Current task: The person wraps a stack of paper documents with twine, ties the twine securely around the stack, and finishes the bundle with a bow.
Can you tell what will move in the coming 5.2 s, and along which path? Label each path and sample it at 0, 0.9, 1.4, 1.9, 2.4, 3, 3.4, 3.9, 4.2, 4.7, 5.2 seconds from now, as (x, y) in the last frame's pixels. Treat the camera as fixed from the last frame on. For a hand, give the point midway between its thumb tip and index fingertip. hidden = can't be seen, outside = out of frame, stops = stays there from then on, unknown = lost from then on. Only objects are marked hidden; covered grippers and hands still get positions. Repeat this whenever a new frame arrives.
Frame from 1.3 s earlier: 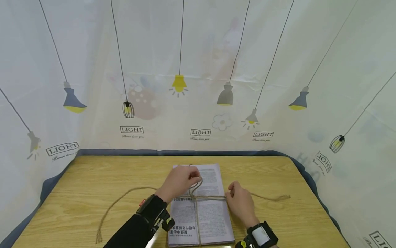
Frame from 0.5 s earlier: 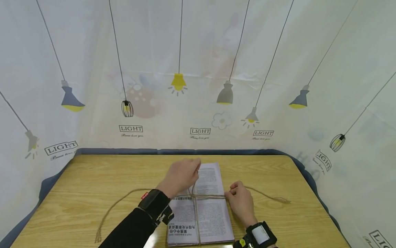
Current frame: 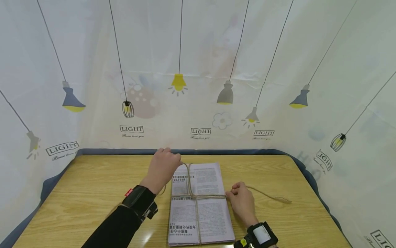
left hand: (182, 162) (205, 172) (207, 170) (202, 168) (199, 167) (198, 167) (190, 172) (182, 183) (179, 185) (178, 191) (187, 206)
right hand: (228, 187) (228, 188) (225, 180) (203, 175) (193, 184) (190, 188) (191, 186) (193, 184) (194, 182) stops

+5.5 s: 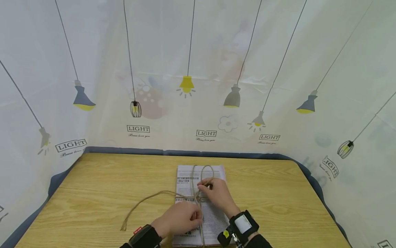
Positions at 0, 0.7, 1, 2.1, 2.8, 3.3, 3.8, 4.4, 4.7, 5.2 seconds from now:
left hand: (200, 216) (195, 197) (198, 172) (185, 167) (174, 168) (173, 173) (170, 175) stops
right hand: (199, 182) (198, 184) (196, 185) (195, 205) (211, 203) (211, 196) (212, 194) (207, 190) (209, 191) (200, 189)

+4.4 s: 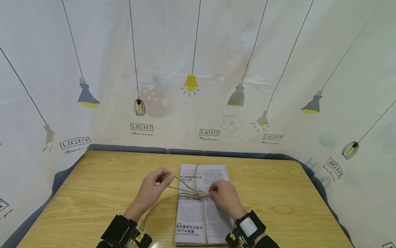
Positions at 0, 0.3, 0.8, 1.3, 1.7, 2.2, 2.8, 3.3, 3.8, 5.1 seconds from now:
left hand: (175, 175) (175, 175) (175, 175) (176, 174) (176, 175) (175, 176) (177, 179) (184, 197) (182, 194) (201, 185)
right hand: (210, 189) (212, 190) (204, 188) (201, 191) (203, 191) (203, 192) (205, 186) (206, 185) (202, 184) (202, 186)

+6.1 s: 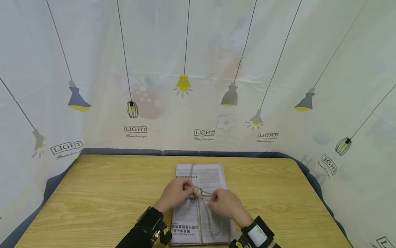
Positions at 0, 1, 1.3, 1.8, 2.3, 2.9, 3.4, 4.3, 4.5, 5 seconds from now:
left hand: (194, 187) (181, 186) (174, 183) (175, 188) (182, 179) (181, 179) (183, 181) (184, 185) (184, 186) (181, 189)
right hand: (211, 200) (223, 182) (227, 181) (227, 182) (225, 185) (224, 186) (225, 186) (227, 185) (229, 186) (234, 187)

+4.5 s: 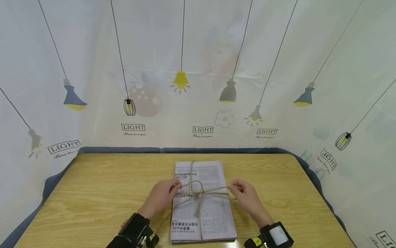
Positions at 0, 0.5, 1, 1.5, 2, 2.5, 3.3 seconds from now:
left hand: (183, 184) (180, 186) (177, 187) (176, 185) (173, 187) (171, 188) unknown
right hand: (228, 183) (233, 184) (236, 187) (230, 186) (234, 191) (235, 194) unknown

